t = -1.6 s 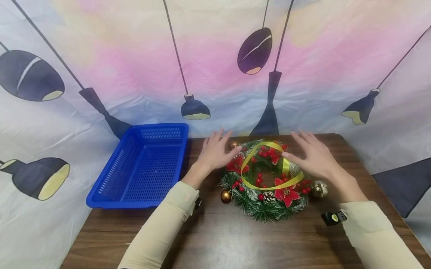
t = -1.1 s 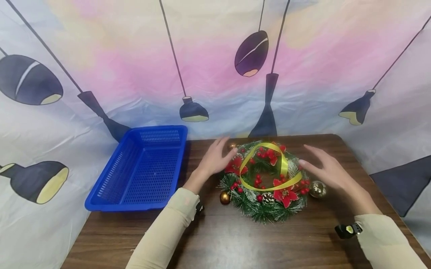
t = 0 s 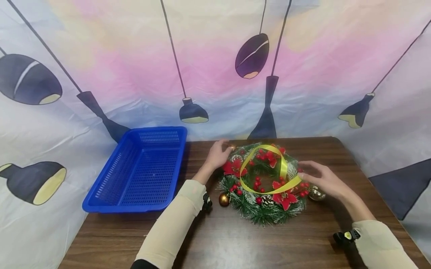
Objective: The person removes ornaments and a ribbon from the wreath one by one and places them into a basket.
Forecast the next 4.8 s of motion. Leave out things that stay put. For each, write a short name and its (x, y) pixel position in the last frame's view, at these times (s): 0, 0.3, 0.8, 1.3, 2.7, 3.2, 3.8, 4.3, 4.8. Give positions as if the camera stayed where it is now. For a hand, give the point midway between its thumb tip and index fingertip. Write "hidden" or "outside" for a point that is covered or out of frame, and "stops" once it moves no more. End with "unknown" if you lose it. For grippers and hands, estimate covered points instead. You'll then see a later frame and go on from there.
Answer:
left hand: (225, 144) (225, 145) (227, 147) (227, 145) (231, 146) (234, 146) stops

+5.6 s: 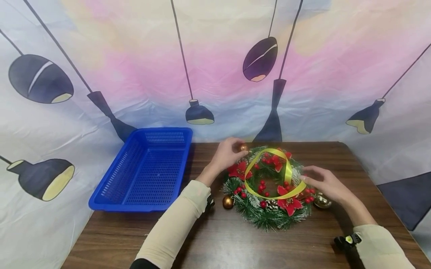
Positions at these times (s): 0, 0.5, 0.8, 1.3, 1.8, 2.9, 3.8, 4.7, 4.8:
small shiny copper bauble: (243, 148) (242, 143) (241, 139) (235, 130) (210, 129) (181, 147) (173, 163) (167, 187) (167, 187)
left hand: (242, 148) (242, 144) (240, 139) (232, 131) (203, 129) (164, 146) (162, 161) stops

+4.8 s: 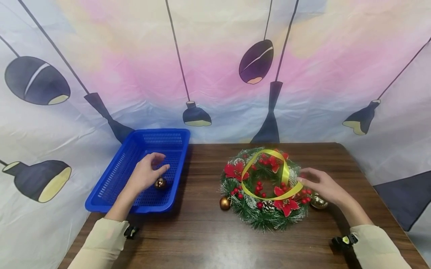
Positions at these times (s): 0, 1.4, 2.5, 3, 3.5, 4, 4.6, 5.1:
small matte orange-gold bauble: (226, 203) (226, 203) (225, 203) (223, 201) (226, 195) (227, 191) stops
left hand: (161, 162) (220, 189) (224, 202) (224, 200) (227, 195) stops

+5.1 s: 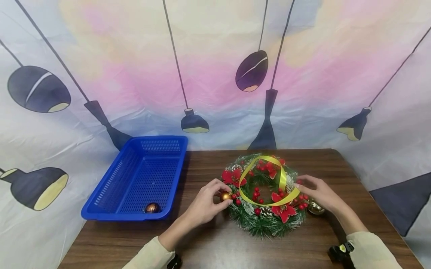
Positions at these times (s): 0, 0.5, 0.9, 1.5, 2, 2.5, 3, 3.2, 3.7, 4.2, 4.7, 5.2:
small matte orange-gold bauble: (226, 197) (224, 197) (223, 197) (223, 197) (223, 197) (222, 196) (223, 195) (224, 194) (222, 189) (213, 182) (200, 173) (179, 164)
left hand: (227, 198) (226, 197) (225, 198) (225, 198) (225, 198) (224, 197) (224, 195) (225, 194) (223, 189) (213, 182) (199, 172) (177, 163)

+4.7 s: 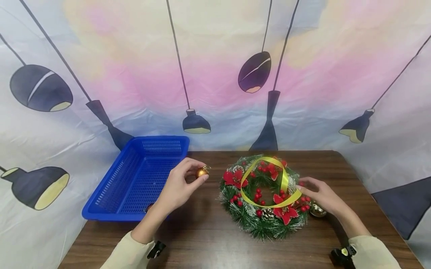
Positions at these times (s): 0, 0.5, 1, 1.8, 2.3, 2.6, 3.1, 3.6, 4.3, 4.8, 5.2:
small matte orange-gold bauble: (202, 173) (181, 165) (172, 169) (170, 173) (169, 172) (168, 173) (173, 177) stops
left hand: (201, 173) (179, 164) (169, 168) (167, 172) (166, 172) (165, 172) (165, 172) (168, 167) (190, 169) (209, 171) (224, 178)

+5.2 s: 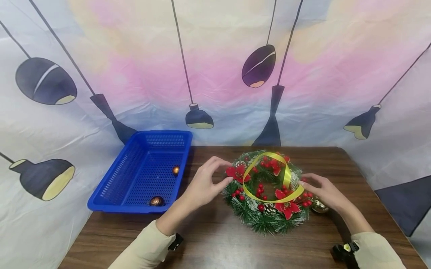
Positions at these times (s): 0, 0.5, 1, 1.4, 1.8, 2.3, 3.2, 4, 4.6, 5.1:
green Christmas wreath with yellow ribbon: (267, 192) (267, 192) (267, 192) (268, 191) (268, 191) (260, 188) stops
large shiny gold bauble: (320, 205) (320, 205) (320, 205) (320, 205) (320, 205) (309, 218) (291, 234) (283, 241) (265, 240) (260, 236)
left hand: (227, 173) (228, 177) (232, 185) (236, 189) (236, 186) (223, 174) (218, 168) (250, 196) (259, 228) (258, 233)
right hand: (296, 180) (298, 178) (296, 167) (291, 169) (291, 173) (291, 181) (292, 191) (293, 174) (287, 175) (286, 175)

